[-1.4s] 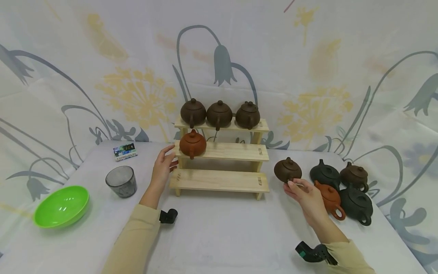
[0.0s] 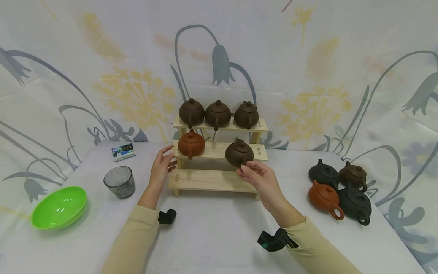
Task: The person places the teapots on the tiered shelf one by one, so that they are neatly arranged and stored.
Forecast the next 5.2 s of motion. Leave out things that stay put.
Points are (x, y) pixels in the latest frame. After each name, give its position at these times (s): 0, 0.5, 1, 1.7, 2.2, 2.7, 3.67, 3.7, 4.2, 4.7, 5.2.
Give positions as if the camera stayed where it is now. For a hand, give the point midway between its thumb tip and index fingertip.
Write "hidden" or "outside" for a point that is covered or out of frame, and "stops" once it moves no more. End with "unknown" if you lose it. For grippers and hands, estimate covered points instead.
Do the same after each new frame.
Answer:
small dark brown clay teapot: (239, 154) (223, 148) (218, 145) stops
right hand: (244, 168) (227, 162) (220, 159) (238, 161) (263, 169) (285, 182) (331, 202) (333, 204) (342, 213) (327, 211) (317, 210)

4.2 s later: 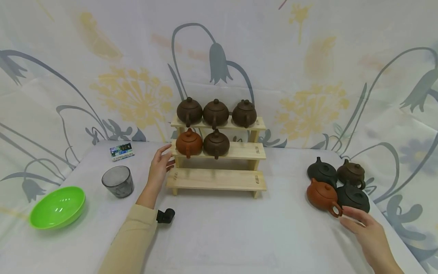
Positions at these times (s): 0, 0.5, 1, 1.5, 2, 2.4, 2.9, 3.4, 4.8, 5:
red-orange clay teapot: (322, 196) (320, 193) (315, 192) (300, 183) (287, 168) (272, 161) (257, 154) (248, 147) (244, 145) (244, 145)
right hand: (340, 210) (326, 209) (316, 208) (302, 199) (291, 186) (278, 178) (263, 169) (253, 162) (298, 174) (310, 179)

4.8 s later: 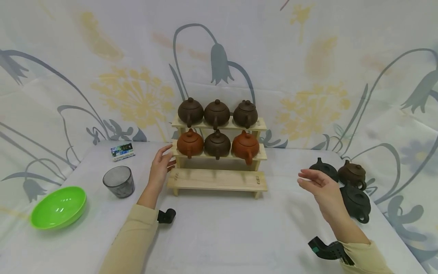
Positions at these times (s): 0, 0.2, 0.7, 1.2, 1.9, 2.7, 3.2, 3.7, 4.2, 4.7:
large dark green clay teapot: (356, 202) (356, 202) (356, 202) (356, 202) (352, 202) (350, 203) (335, 204) (308, 197) (283, 194) (259, 190)
right hand: (299, 174) (311, 179) (334, 192) (352, 203) (361, 214) (353, 216) (339, 217) (317, 213) (294, 211) (272, 208)

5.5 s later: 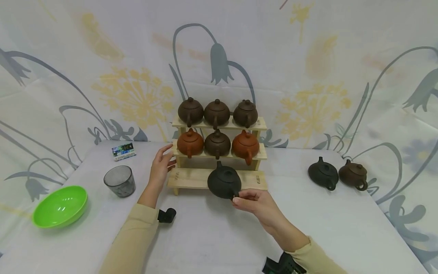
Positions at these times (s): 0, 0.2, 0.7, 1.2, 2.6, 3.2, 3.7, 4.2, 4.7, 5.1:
large dark green clay teapot: (224, 182) (216, 180) (201, 178) (193, 175) (189, 173) stops
right hand: (236, 198) (227, 197) (209, 192) (197, 191) (243, 187) (274, 188) (298, 187) (321, 187) (333, 186) (331, 186)

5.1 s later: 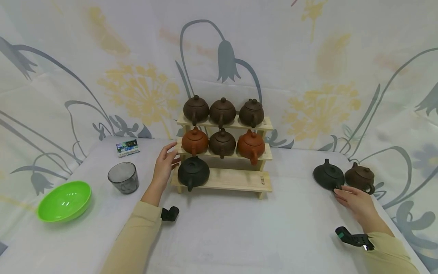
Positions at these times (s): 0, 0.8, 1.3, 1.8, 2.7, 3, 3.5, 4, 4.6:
flat dark green clay teapot: (328, 176) (316, 183) (296, 183) (275, 187) (239, 182) (231, 179) (227, 179) (224, 179) (224, 176)
right hand: (337, 188) (322, 195) (305, 199) (288, 205) (251, 198) (239, 196) (229, 197) (224, 198) (225, 192)

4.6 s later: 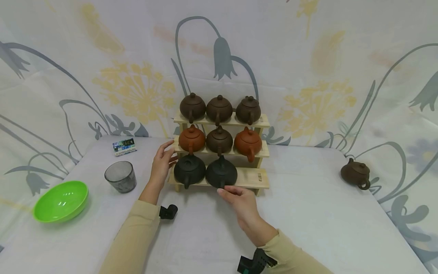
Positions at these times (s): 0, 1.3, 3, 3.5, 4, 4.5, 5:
brown clay teapot with ornate lid: (355, 173) (355, 173) (355, 173) (341, 173) (326, 172) (310, 172) (285, 176)
right hand: (222, 189) (276, 186) (366, 183) unknown

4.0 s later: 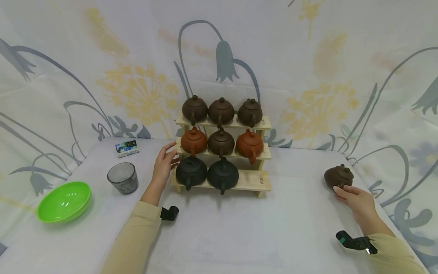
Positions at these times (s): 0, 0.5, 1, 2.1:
brown clay teapot with ornate lid: (328, 175) (312, 174) (287, 178) (254, 177)

